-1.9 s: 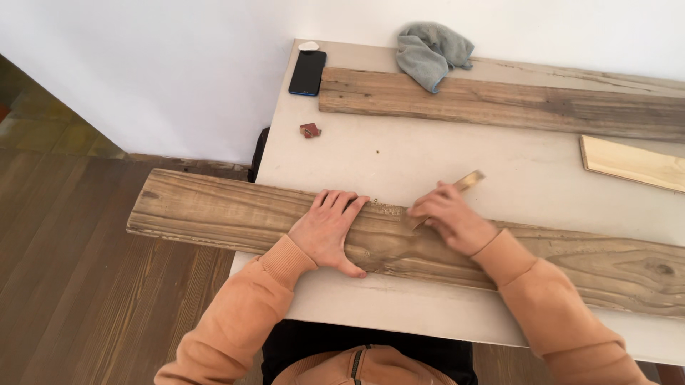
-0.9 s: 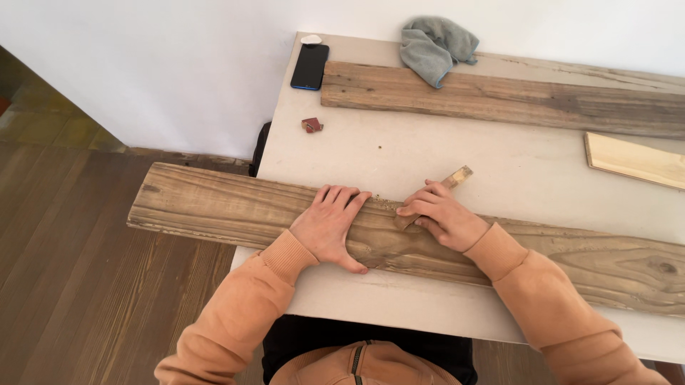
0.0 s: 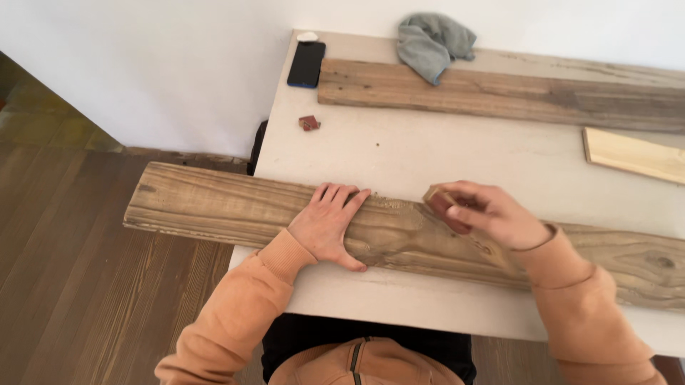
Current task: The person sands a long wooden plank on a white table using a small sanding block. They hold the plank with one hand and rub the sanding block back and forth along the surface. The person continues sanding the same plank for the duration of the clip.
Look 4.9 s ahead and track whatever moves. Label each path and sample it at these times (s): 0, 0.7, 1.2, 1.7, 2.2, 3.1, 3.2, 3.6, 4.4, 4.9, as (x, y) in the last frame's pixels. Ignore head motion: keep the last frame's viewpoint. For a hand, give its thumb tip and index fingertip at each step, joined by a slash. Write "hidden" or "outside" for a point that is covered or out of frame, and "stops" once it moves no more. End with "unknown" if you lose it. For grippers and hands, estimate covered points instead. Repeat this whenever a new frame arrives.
long weathered wooden plank: (422, 237) (395, 230) (392, 227) (393, 226) (395, 227) (396, 228) (394, 227) (394, 224) (389, 224) (388, 224)
narrow wooden sanding block: (467, 227) (466, 243) (442, 229) (441, 223) (459, 235) (449, 243) (465, 238) (474, 233) (454, 228) (451, 224)
left hand: (362, 274)/(368, 193) (365, 269)/(388, 199) (378, 266)/(386, 192) (391, 265)/(393, 188) (388, 266)/(392, 191) (380, 264)/(392, 192) stops
right hand: (444, 213)/(428, 194) (448, 239)/(437, 215) (430, 224)/(414, 202) (431, 218)/(418, 195) (431, 231)/(414, 213) (432, 244)/(406, 229) (444, 240)/(418, 225) (450, 229)/(427, 215) (445, 223)/(432, 200) (439, 222)/(430, 196)

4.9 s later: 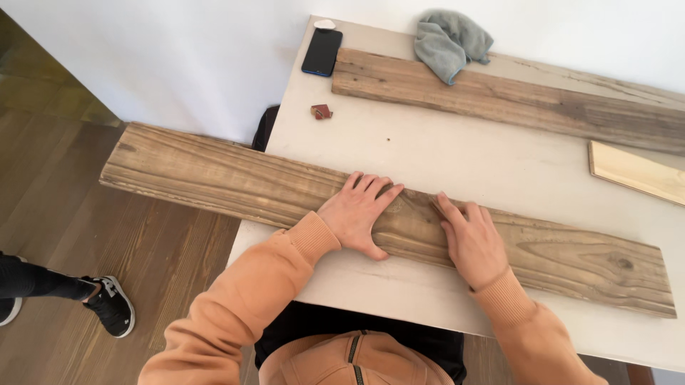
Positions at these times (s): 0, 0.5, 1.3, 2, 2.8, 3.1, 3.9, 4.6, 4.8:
narrow wooden sanding block: (456, 228) (450, 220) (442, 234) (429, 211) (429, 205) (440, 234) (438, 214) (474, 225) (451, 228)
right hand: (444, 224)/(438, 197) (439, 215)/(435, 188) (432, 229)/(429, 201) (419, 210)/(415, 185) (421, 205)/(419, 181) (428, 229)/(426, 202) (426, 213)/(424, 187) (443, 223)/(425, 206) (420, 234)/(411, 223)

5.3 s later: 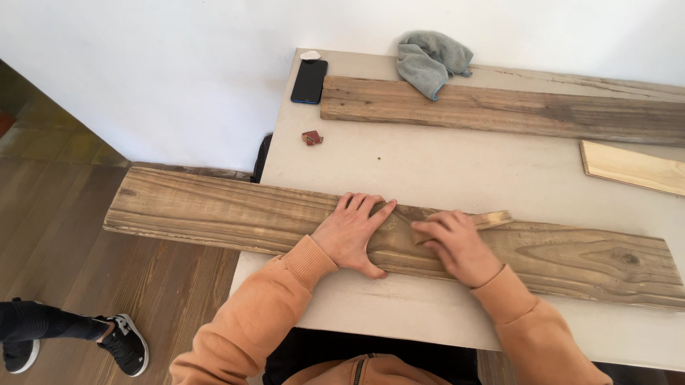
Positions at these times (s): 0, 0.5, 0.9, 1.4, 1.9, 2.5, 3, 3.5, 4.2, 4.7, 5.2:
narrow wooden sanding block: (462, 226) (468, 222) (467, 227) (452, 239) (466, 231) (442, 229) (469, 220) (470, 246) (479, 226) (461, 241) (473, 222)
right hand: (427, 241)/(415, 226) (430, 240)/(419, 224) (427, 244)/(417, 233) (420, 257)/(410, 249) (428, 249)/(417, 236) (410, 244)/(401, 231) (428, 235)/(417, 221) (432, 262)/(419, 247) (438, 240)/(428, 225) (427, 255)/(414, 243) (433, 238)/(423, 224)

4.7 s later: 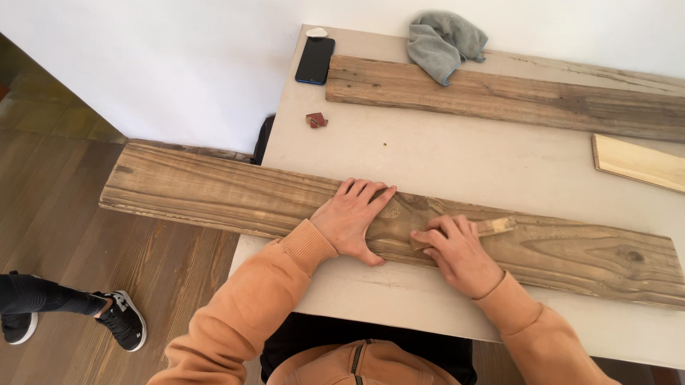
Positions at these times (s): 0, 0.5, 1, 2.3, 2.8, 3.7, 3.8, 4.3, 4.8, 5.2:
long weathered wooden plank: (394, 227) (393, 227) (393, 226) (371, 220) (370, 220) (370, 220) (369, 219) (373, 220) stops
narrow wooden sanding block: (463, 232) (478, 213) (455, 226) (485, 209) (472, 213) (467, 207) (458, 205) (465, 210) stops
left hand: (379, 266)/(394, 191) (380, 268)/(394, 192) (380, 266)/(393, 191) (398, 267)/(401, 186) (397, 266)/(401, 186) (395, 266)/(399, 186) (395, 266)/(399, 184) (383, 263)/(388, 182) stops
right hand: (429, 245)/(417, 232) (436, 228)/(426, 214) (421, 243)/(412, 230) (440, 208)/(435, 192) (431, 214)/(423, 198) (423, 202)/(419, 187) (420, 206)/(414, 191) (424, 211)/(415, 197) stops

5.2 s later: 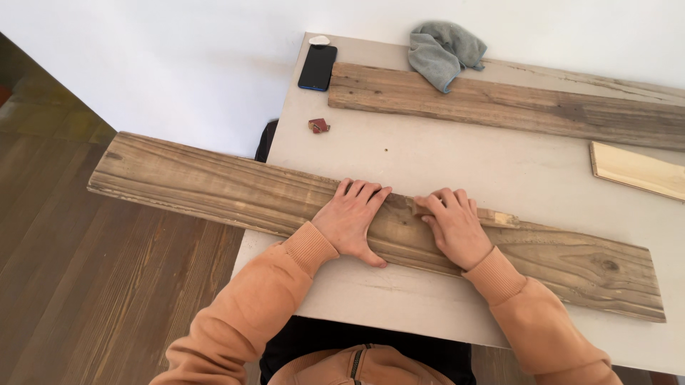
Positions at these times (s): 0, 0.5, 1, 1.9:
narrow wooden sanding block: (467, 214) (459, 211) (448, 208) (467, 229)
right hand: (424, 218)/(415, 203) (417, 213)/(408, 198) (410, 208)/(401, 194) (426, 226)/(418, 211)

